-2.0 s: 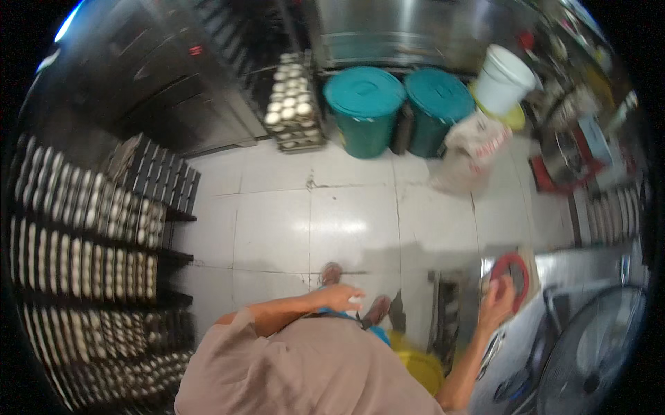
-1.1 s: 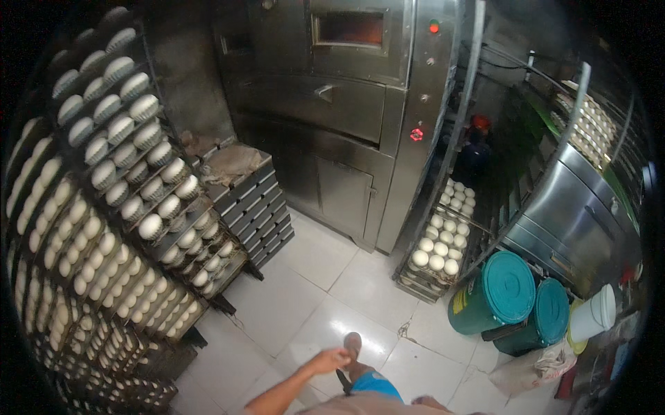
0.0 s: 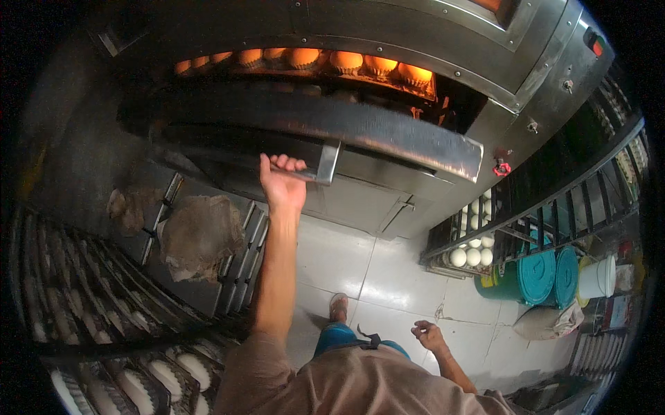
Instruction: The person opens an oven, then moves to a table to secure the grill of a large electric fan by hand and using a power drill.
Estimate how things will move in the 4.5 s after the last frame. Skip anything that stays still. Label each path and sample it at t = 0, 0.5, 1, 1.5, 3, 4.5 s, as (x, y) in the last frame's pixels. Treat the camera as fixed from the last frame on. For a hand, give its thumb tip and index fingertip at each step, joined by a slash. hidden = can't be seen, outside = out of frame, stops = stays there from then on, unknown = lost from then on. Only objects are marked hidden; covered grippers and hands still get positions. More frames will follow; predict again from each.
steel oven door with handle: (306, 140) (301, 166) (283, 154) (302, 174) (312, 177) (372, 107)
left hand: (262, 155)/(274, 162) (273, 177)/(281, 183) (276, 152)/(286, 156) (273, 175)/(279, 179) (287, 206)/(296, 201) (261, 111)/(273, 113)
right hand: (413, 330)/(417, 325) (410, 329)/(413, 327) (393, 308)/(396, 300) (387, 322)/(389, 319) (391, 326)/(395, 325) (383, 330)/(388, 325)

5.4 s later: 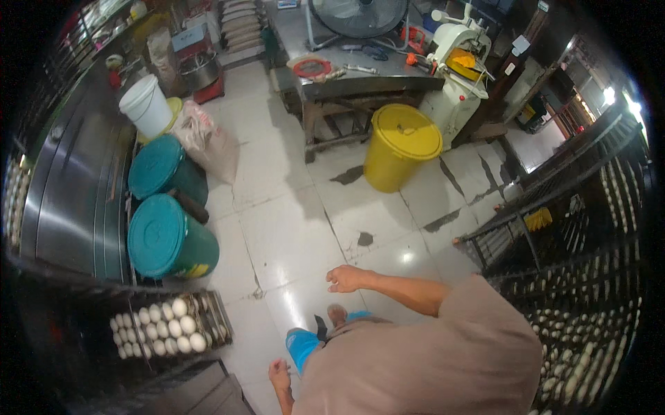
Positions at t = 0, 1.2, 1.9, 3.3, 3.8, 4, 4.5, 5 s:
small metal screw: hidden hidden hidden hidden (409, 59) (393, 42) (350, 4) (337, 2)
left hand: (281, 364)/(280, 363) (303, 143)/(301, 146) (317, 127)/(312, 133) (406, 135)/(408, 134) (407, 58)/(408, 60) (392, 41)/(393, 43) (344, 4)/(344, 3) (333, 2)/(334, 1)
right hand: (329, 290)/(328, 281) (399, 139)/(399, 140) (401, 142)/(401, 141) (411, 138)/(410, 140) (411, 61)/(410, 59) (396, 44)/(395, 43) (353, 4)/(351, 3) (341, 2)/(338, 1)

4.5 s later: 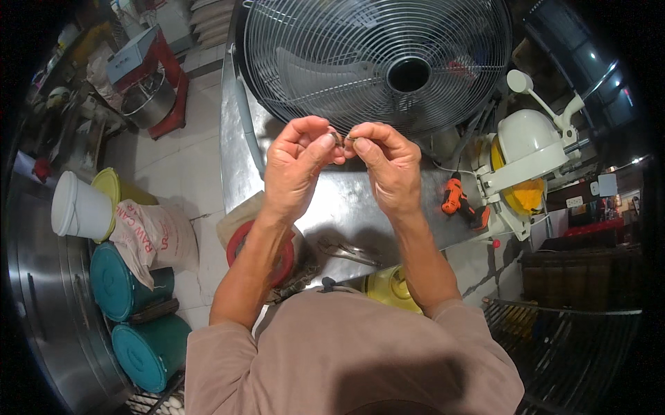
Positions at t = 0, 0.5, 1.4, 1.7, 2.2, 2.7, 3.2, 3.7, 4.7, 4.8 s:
orange cordless drill: (457, 199) (457, 199) (457, 199) (457, 199) (457, 199) (463, 203) (402, 222) (380, 217) (359, 134) (357, 120)
small metal screw: (345, 140) (301, 126) (255, 66) (238, 43) (247, 95) (247, 137) outside outside outside outside
left hand: (326, 139)/(326, 125) (286, 127)/(292, 116) (250, 82)/(255, 62) (238, 54)/(240, 37) (237, 100)/(242, 92) (238, 140)/(243, 133) outside outside outside outside
right hand: (357, 143)/(351, 133) (312, 131)/(306, 123) (259, 74)/(260, 68) (249, 49)/(243, 42) (273, 154)/(273, 113) (466, 216)/(476, 198) (400, 221)/(415, 207) (373, 222)/(383, 209) (319, 153)/(329, 129) (316, 141)/(326, 116)

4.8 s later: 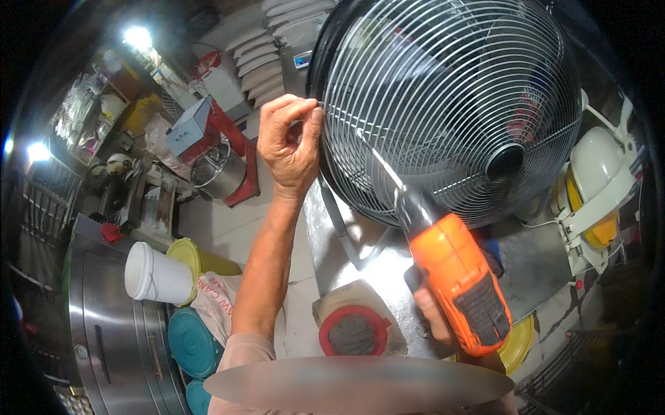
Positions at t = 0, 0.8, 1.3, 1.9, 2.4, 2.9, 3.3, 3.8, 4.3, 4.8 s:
orange cordless drill: (454, 274) (415, 212) (406, 212) (395, 217) (396, 215) (398, 218) (377, 215) (395, 210) (391, 217) (377, 233)
small metal screw: (319, 105) (329, 106) (331, 106) (333, 105) (333, 106) (331, 104) (329, 104) (329, 104) (329, 104) hidden
left hand: (313, 113)/(311, 102) (330, 114)/(324, 101) unknown
right hand: (418, 292)/(425, 266) (394, 250)/(400, 232) (404, 235)/(418, 195) (396, 237)/(414, 174) (393, 236)/(420, 169) (397, 237)/(416, 173) (388, 230)/(410, 156) (394, 239)/(404, 213) (395, 244)/(405, 213) (385, 261)/(407, 205)

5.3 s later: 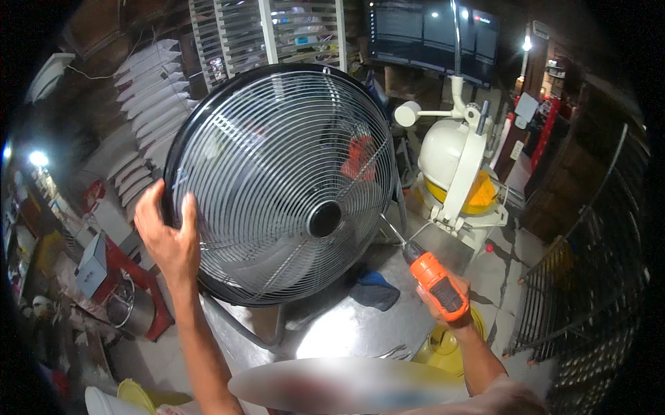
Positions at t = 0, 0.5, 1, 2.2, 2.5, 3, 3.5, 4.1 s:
orange cordless drill: (435, 282) (426, 281) (411, 272) stops
small metal screw: hidden hidden hidden (443, 336) (440, 328) (396, 267) (335, 76) (307, 74)
left hand: (180, 199)/(160, 187) (372, 196)/(378, 182) (414, 330)/(415, 325) (428, 338)/(428, 334) (437, 330)/(439, 330) (391, 274)/(391, 266) (305, 72)/(305, 57) (300, 77)/(297, 66)
right hand: (416, 292)/(423, 280) (430, 276)/(424, 271) (436, 261)/(433, 253) (441, 340)/(442, 339) (446, 330)/(445, 321) (404, 270)/(406, 260) (341, 84)/(337, 82) (313, 77)/(310, 74)

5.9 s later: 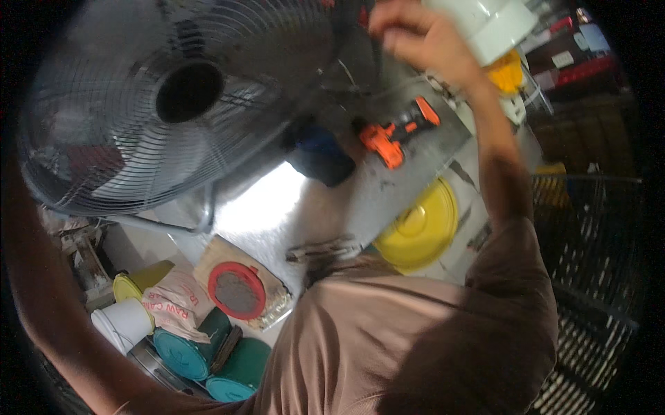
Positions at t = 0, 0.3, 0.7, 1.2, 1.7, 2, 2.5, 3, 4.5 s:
orange cordless drill: (387, 141) (378, 143) (440, 123) hidden hidden hidden hidden hidden hidden
right hand: (386, 35)/(375, 21) (388, 149)/(373, 123) (424, 139)/(423, 94) unknown

